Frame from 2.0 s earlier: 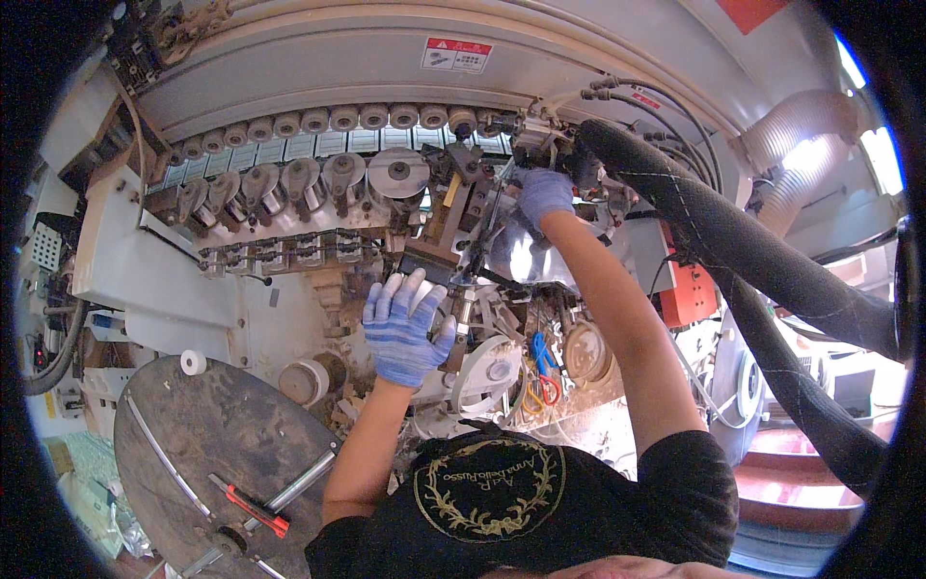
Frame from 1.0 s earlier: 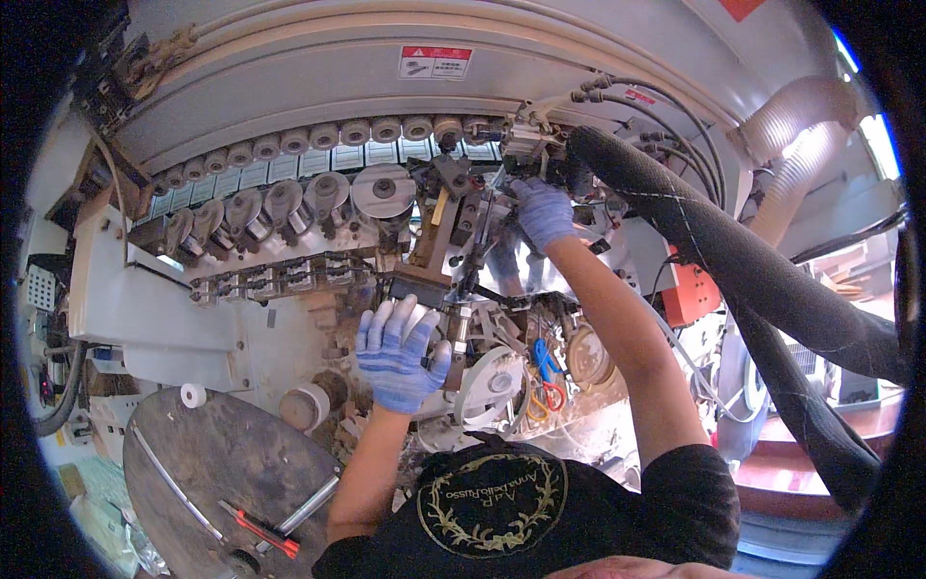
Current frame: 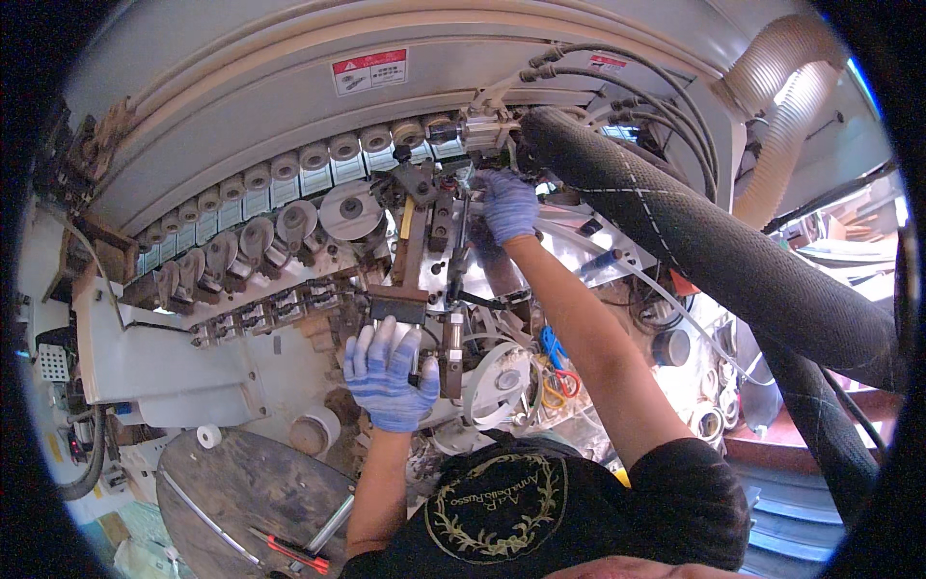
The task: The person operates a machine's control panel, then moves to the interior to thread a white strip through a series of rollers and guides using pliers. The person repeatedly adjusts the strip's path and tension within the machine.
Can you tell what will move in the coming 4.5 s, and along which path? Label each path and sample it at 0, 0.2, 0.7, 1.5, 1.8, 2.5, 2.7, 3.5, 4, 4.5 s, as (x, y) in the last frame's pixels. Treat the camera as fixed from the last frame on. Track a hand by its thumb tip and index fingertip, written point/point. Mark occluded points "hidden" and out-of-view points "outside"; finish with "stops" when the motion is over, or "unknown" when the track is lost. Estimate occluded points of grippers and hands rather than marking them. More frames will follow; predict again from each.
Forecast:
flat metal scraper: hidden hidden hidden (545, 225) (601, 331) (518, 322) hidden hidden hidden hidden
left hand: (431, 358)/(415, 334) (431, 358)/(413, 333) (428, 356)/(413, 331) (427, 351)/(407, 323) (423, 343)/(406, 319) (416, 332)/(397, 314) (415, 331)/(398, 312) (431, 430)/(412, 415) (454, 404)/(439, 401) (441, 401)/(435, 398)
right hand: (486, 192)/(478, 179) (490, 186)/(481, 175) (491, 179)/(486, 172) (580, 244)/(587, 237) (620, 352)/(629, 337) (529, 329)/(529, 321) (553, 371)/(554, 365) (549, 381)/(545, 359) (549, 384)/(549, 364) (554, 391)/(553, 366)

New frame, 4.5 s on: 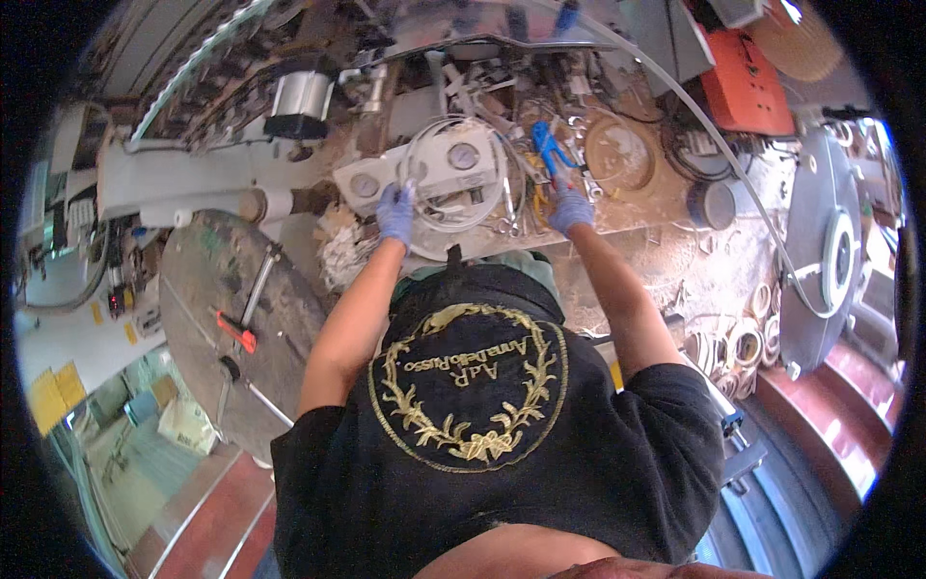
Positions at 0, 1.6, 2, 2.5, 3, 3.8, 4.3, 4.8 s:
scissors with red and yellow handles: (547, 195) (468, 206) (458, 195) (464, 207) (493, 184) (477, 147) (476, 156) (520, 196)
left hand: (407, 190)/(405, 189) (411, 194)/(402, 180) (418, 196)/(423, 192) (411, 188)/(408, 184) (430, 154)/(415, 144) (425, 166)/(413, 153) (415, 163)/(401, 155) (430, 146)/(429, 147)
right hand: (553, 208)/(556, 178) (464, 221)/(455, 204) (449, 190)/(454, 201) (461, 223)/(453, 201) (488, 177)/(488, 192) (454, 129)/(459, 146) (465, 166)/(470, 158) (519, 187)/(531, 168)

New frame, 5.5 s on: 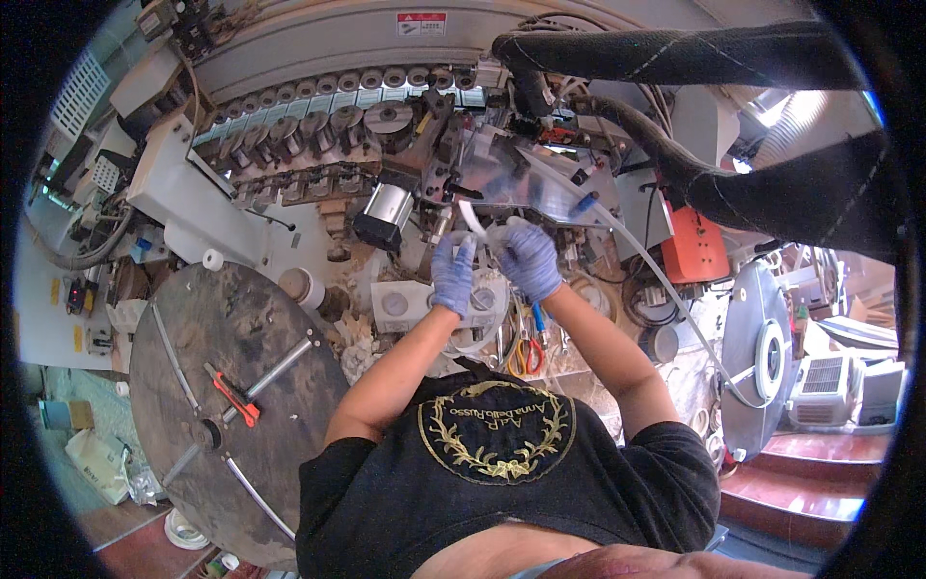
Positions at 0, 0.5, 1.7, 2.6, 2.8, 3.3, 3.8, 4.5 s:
short white strip: (473, 221) (525, 132) (509, 122) hidden hidden (505, 137) stops
left hand: (469, 240)/(468, 240) (421, 202)/(416, 197) (426, 216)/(421, 209) (428, 221)/(421, 214) (424, 233)/(419, 222) (421, 244)/(412, 235) stops
right hand: (499, 244)/(498, 235) (528, 135)/(541, 136) (516, 139)/(514, 123) (515, 132)/(513, 131) (512, 129)/(513, 129) (516, 139)/(520, 137) (513, 134)/(519, 137) (509, 131)/(516, 136)

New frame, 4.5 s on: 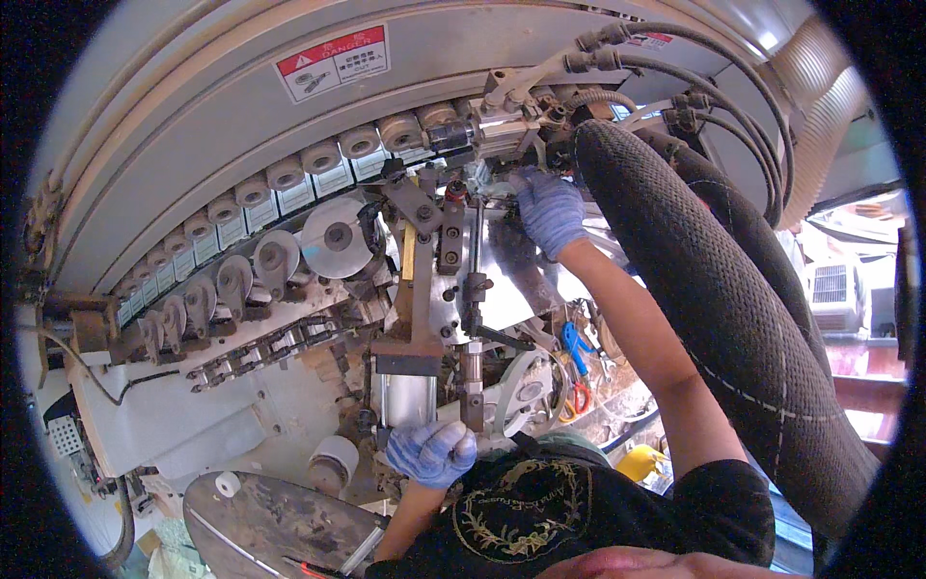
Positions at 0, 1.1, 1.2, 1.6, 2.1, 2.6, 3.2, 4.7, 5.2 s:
short white strip: (503, 185) (499, 187) (496, 187) (498, 182) (490, 172) (573, 263) (536, 340) (496, 171) (487, 169)
left hand: (469, 432)/(457, 430) (472, 426)/(458, 423) (471, 425)/(458, 421) (466, 409)/(456, 408) (458, 400)/(452, 399) (449, 393)/(444, 391) (435, 401)/(435, 383) (478, 365)/(445, 337) unknown
right hand: (514, 179)/(521, 177) (512, 178)/(522, 177) (512, 176)/(522, 177) (506, 170)/(517, 171) (513, 175)/(519, 165) (599, 293)/(598, 273) (543, 356)/(545, 325) (506, 176)/(497, 173) (506, 170)/(498, 171)

